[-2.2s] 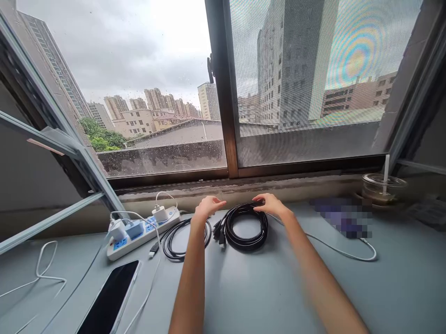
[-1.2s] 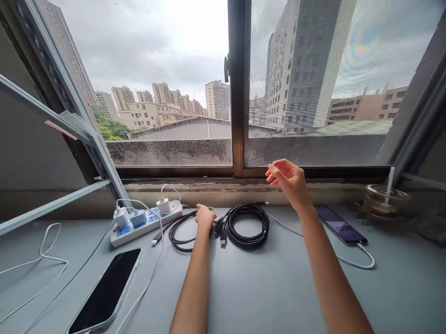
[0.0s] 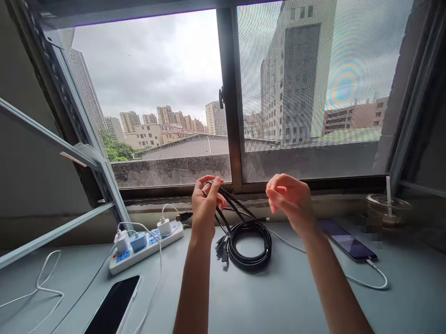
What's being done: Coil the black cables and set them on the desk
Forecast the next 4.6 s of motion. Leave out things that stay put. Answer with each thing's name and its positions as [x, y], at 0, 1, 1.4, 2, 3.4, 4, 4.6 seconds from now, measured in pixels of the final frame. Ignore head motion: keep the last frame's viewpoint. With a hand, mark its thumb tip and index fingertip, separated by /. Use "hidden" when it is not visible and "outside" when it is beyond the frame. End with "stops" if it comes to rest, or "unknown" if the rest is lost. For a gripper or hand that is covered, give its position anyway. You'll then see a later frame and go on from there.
thin black HDMI cable coil: [224, 205] [216, 224] [217, 223] [259, 191] [248, 213] [260, 208] [257, 219]
left hand: [223, 177]/[214, 179] [210, 179]/[206, 172] [201, 173]/[205, 171] [199, 177]/[194, 171] [234, 194]/[220, 166] [228, 188]/[219, 197] [232, 179]/[228, 187]
right hand: [262, 192]/[269, 197] [247, 215]/[242, 207] [239, 254]/[237, 254] [336, 162]/[316, 162] [264, 192]/[251, 180] [274, 177]/[268, 168] [266, 191]/[264, 173]

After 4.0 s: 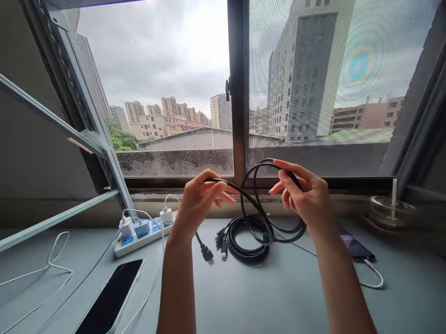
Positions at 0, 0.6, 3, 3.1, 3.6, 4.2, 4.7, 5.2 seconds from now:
thin black HDMI cable coil: [263, 200] [261, 210] [269, 178] [266, 177] [261, 181] [260, 186] [267, 186] [269, 186]
left hand: [231, 180]/[222, 189] [235, 172]/[230, 180] unknown
right hand: [278, 172]/[272, 163] [269, 185]/[268, 167] [278, 182]/[280, 158] [284, 172]/[286, 152] [272, 173]/[276, 158] [284, 168]/[275, 155] [294, 165]/[287, 155] [283, 167]/[289, 159]

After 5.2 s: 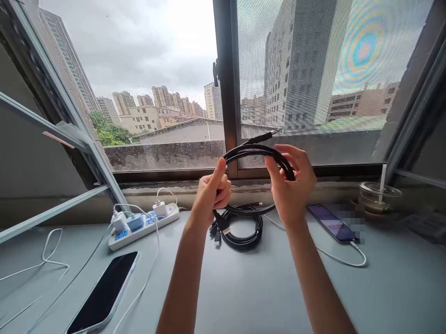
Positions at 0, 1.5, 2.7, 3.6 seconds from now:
thin black HDMI cable coil: [254, 178] [250, 198] [244, 221] [244, 224]
left hand: [225, 158]/[211, 193] [236, 167]/[225, 189] unknown
right hand: [267, 157]/[275, 149] [269, 157]/[249, 181] [248, 205]/[248, 201] [256, 205]/[255, 204]

